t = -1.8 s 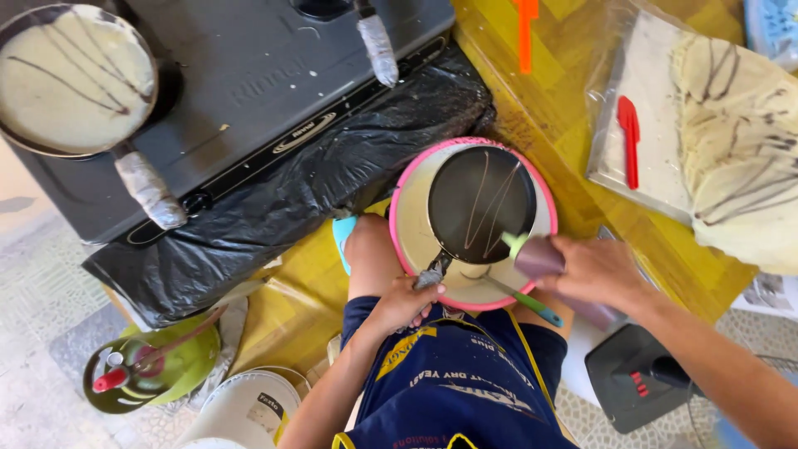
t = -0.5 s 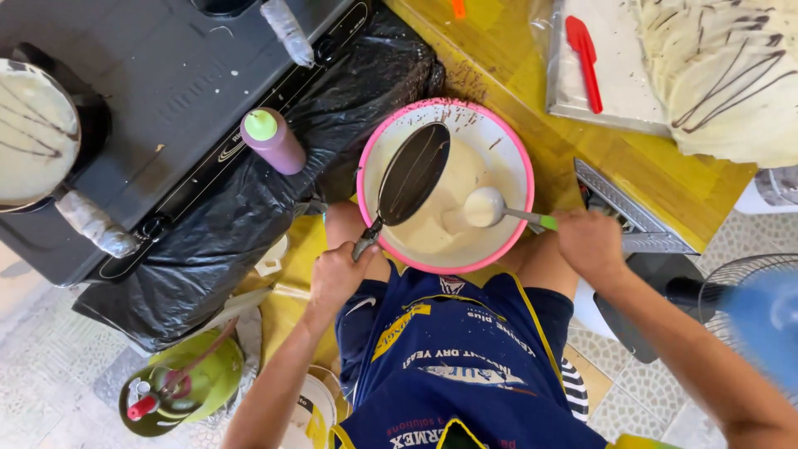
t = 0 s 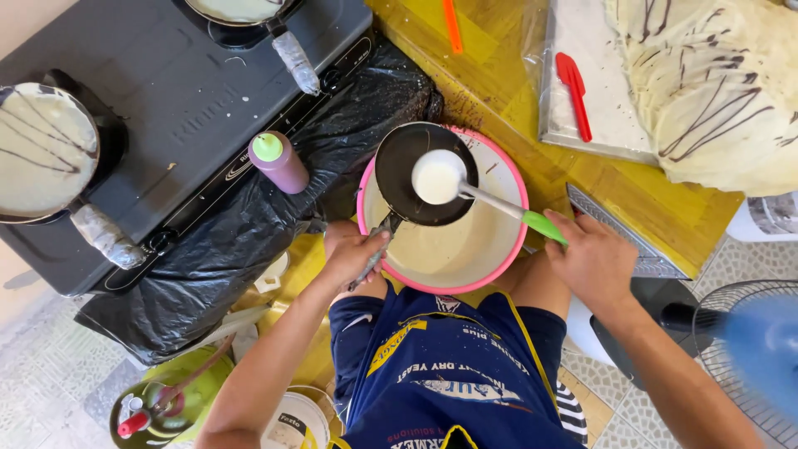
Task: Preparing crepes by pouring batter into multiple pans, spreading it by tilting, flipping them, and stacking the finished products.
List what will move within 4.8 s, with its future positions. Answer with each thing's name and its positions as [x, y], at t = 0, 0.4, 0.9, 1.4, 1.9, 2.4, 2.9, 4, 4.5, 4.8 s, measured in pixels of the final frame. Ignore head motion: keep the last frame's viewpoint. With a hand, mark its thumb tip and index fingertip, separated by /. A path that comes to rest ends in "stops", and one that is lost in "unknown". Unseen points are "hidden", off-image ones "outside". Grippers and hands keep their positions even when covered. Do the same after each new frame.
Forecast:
black crepe pan with wrapped handle: [424, 173] [393, 153] [429, 135] [476, 194] [489, 178] [426, 165] [446, 202] outside outside outside
black crepe pan with wrapped handle: [239, 6] [239, 6] [239, 6] [239, 6] [239, 6] [239, 6] [239, 6] outside [594, 9] outside
metal ladle with green handle: [489, 200] [484, 152] [480, 184] [514, 186] [540, 175] [529, 216] [487, 263] stops
crepe with chocolate stripes: [239, 6] [239, 6] [239, 6] [239, 6] [239, 6] [239, 6] [239, 6] outside [586, 21] outside
crepe with chocolate stripes: hidden hidden hidden [474, 197] [486, 180] [423, 164] hidden outside outside outside
left hand: [387, 234]/[382, 256] [372, 220]/[376, 245] [420, 223]/[426, 243] [433, 248]/[421, 266] [434, 256]/[427, 274] [387, 249]/[370, 252] [378, 254]/[373, 260] [319, 79]/[332, 100] [278, 59]/[291, 72] [270, 106]/[310, 118]
right hand: [554, 242]/[552, 218] [548, 208]/[542, 183] [545, 236]/[537, 213] [543, 241]/[551, 217] [568, 241]/[580, 216] [566, 267]/[568, 249] [508, 282]/[504, 270] outside [630, 134]/[593, 119] [686, 106]/[699, 100]

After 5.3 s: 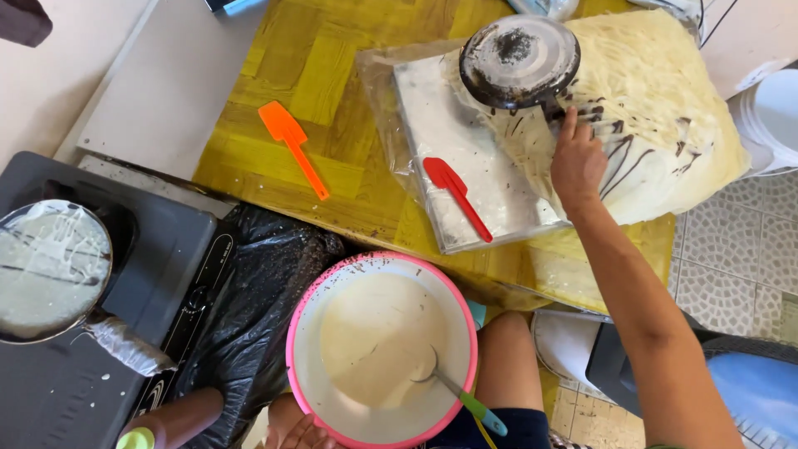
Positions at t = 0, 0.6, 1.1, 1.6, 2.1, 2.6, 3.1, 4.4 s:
black crepe pan with wrapped handle: [519, 61] [455, 50] [352, 83] [224, 275] [350, 262] outside outside outside
red silicone spatula: [456, 197] [456, 197] [456, 197] [456, 197] [479, 206] outside outside outside
crepe with chocolate stripes: [523, 73] [489, 98] [489, 98] [489, 98] [489, 98] hidden hidden hidden
left hand: [271, 426]/[315, 416] [355, 420]/[371, 420] [387, 380]/[390, 369] [348, 364]/[344, 361] [347, 380]/[344, 397] outside outside outside
right hand: [573, 148]/[573, 107] [543, 69]/[517, 36] [448, 182]/[448, 166] [380, 301]/[390, 332] [507, 255]/[505, 223] outside outside outside

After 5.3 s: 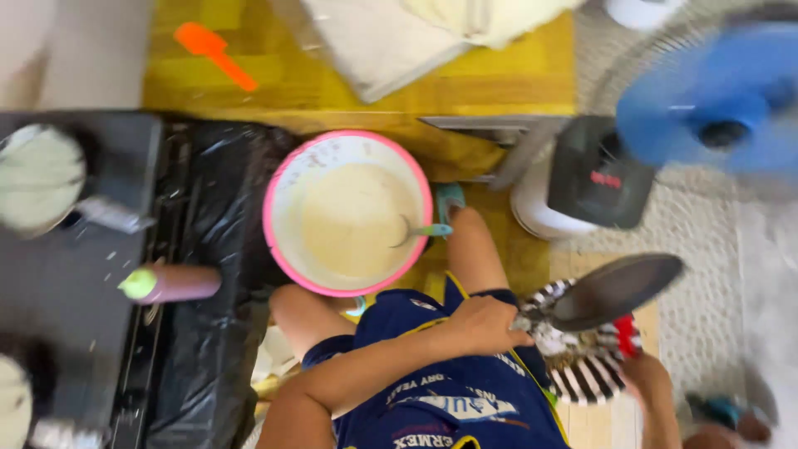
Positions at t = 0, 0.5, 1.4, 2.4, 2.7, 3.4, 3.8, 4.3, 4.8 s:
black crepe pan with wrapped handle: [616, 291] [18, 271] outside [40, 236] stops
black crepe pan with wrapped handle: [10, 402] [10, 402] [10, 402] outside [41, 297] outside outside outside [53, 400]
red silicone spatula: [627, 339] [479, 190] [361, 254] [186, 349] stops
crepe with chocolate stripes: [10, 402] [10, 402] [10, 402] outside [68, 287] hidden hidden outside outside
left hand: [535, 339]/[504, 329] [196, 338]/[206, 356] [90, 387]/[154, 343] [82, 430]/[113, 429] [125, 393]/[174, 383] [350, 228]/[350, 250] [351, 229]/[350, 247] [344, 199]/[333, 191] [200, 403]/[190, 398]
right hand: [615, 356]/[625, 367] [504, 216]/[505, 210] [397, 266]/[391, 257] [195, 407]/[187, 395] [173, 357]/[164, 373] outside outside [354, 23]/[358, 20] [224, 357]/[221, 353]

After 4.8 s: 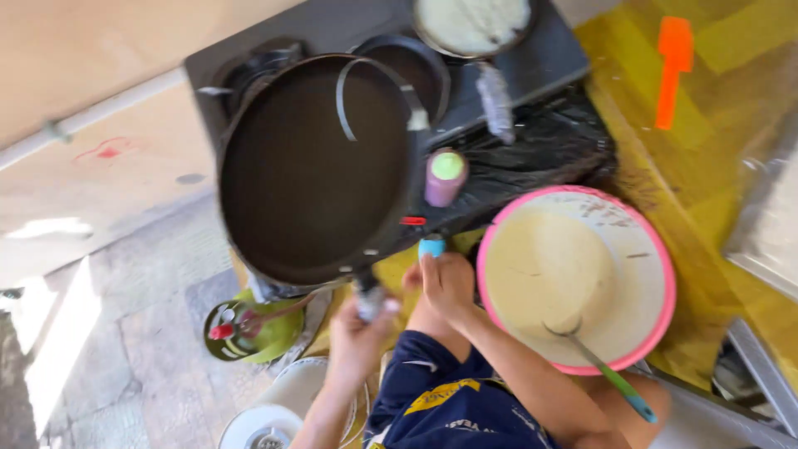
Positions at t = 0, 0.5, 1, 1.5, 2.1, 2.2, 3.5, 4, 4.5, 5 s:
black crepe pan with wrapped handle: [322, 170] [343, 186] outside outside outside outside outside [385, 98] stops
red silicone spatula: [413, 221] [413, 248] outside outside outside outside outside [564, 284] [509, 211] [404, 256]
left hand: [399, 310]/[394, 294] [358, 316]/[345, 334] outside outside outside outside [621, 445]/[582, 394] [362, 162]/[370, 196] [322, 225]/[295, 204] [462, 323]/[430, 270]
right hand: [420, 281]/[418, 273] [439, 267]/[426, 244] outside outside outside outside outside [558, 315]/[549, 310] [505, 238]/[504, 225] [428, 267]/[426, 250]

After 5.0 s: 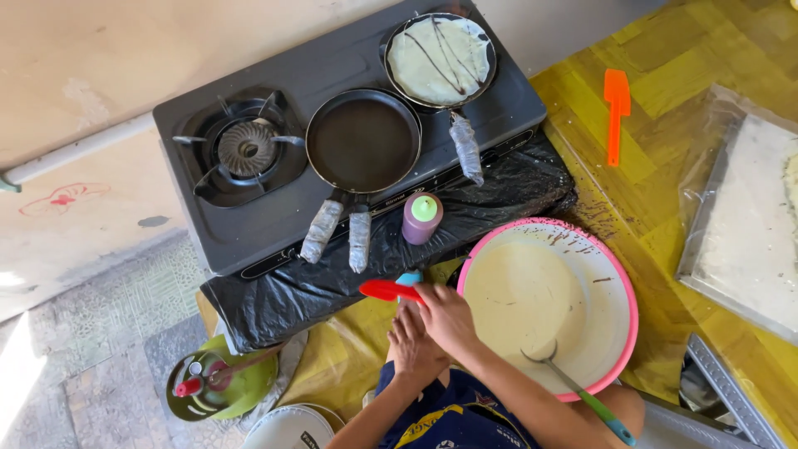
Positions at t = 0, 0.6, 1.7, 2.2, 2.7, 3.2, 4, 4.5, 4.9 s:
black crepe pan with wrapped handle: [440, 60] [440, 60] [464, 55] outside outside outside [549, 152] [246, 185] [437, 216]
red silicone spatula: [394, 292] [371, 260] [371, 260] [371, 260] [371, 260] [371, 260] [371, 260] [370, 257] [488, 304]
crepe with chocolate stripes: [440, 60] [440, 60] [469, 53] outside outside outside outside hidden hidden
left hand: [455, 354]/[420, 304] [439, 342]/[423, 307] [444, 341]/[434, 303] unknown
right hand: [420, 302]/[416, 286] [481, 192]/[503, 176] [484, 136]/[465, 140] outside outside outside [597, 281]/[541, 294] [390, 275]/[381, 257] [514, 341]/[504, 309]

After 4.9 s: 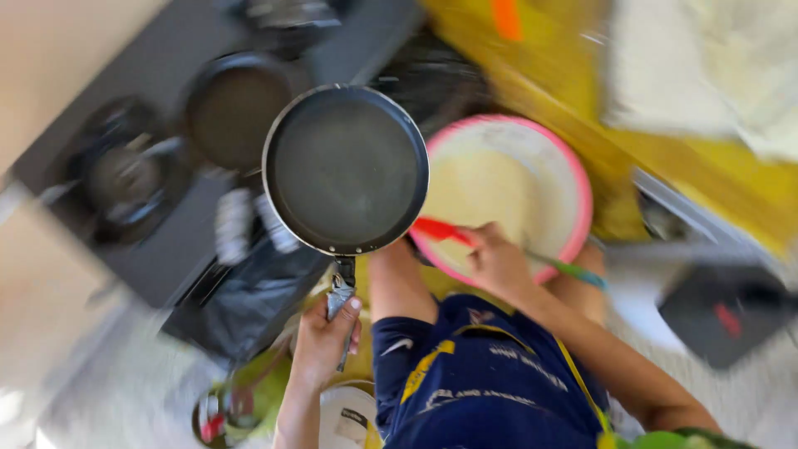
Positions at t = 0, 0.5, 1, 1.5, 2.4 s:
black crepe pan with wrapped handle: [345, 170] [673, 369] [699, 400] [687, 303] outside
red silicone spatula: [444, 232] [680, 431] [651, 442] [715, 327] [380, 152]
left hand: [358, 300]/[350, 318] [598, 380]/[570, 376] [636, 410]/[592, 373] [593, 348]/[554, 337] [295, 42]/[305, 74]
right hand: [475, 255]/[456, 230] outside outside [710, 355]/[719, 343] [409, 146]/[391, 136]

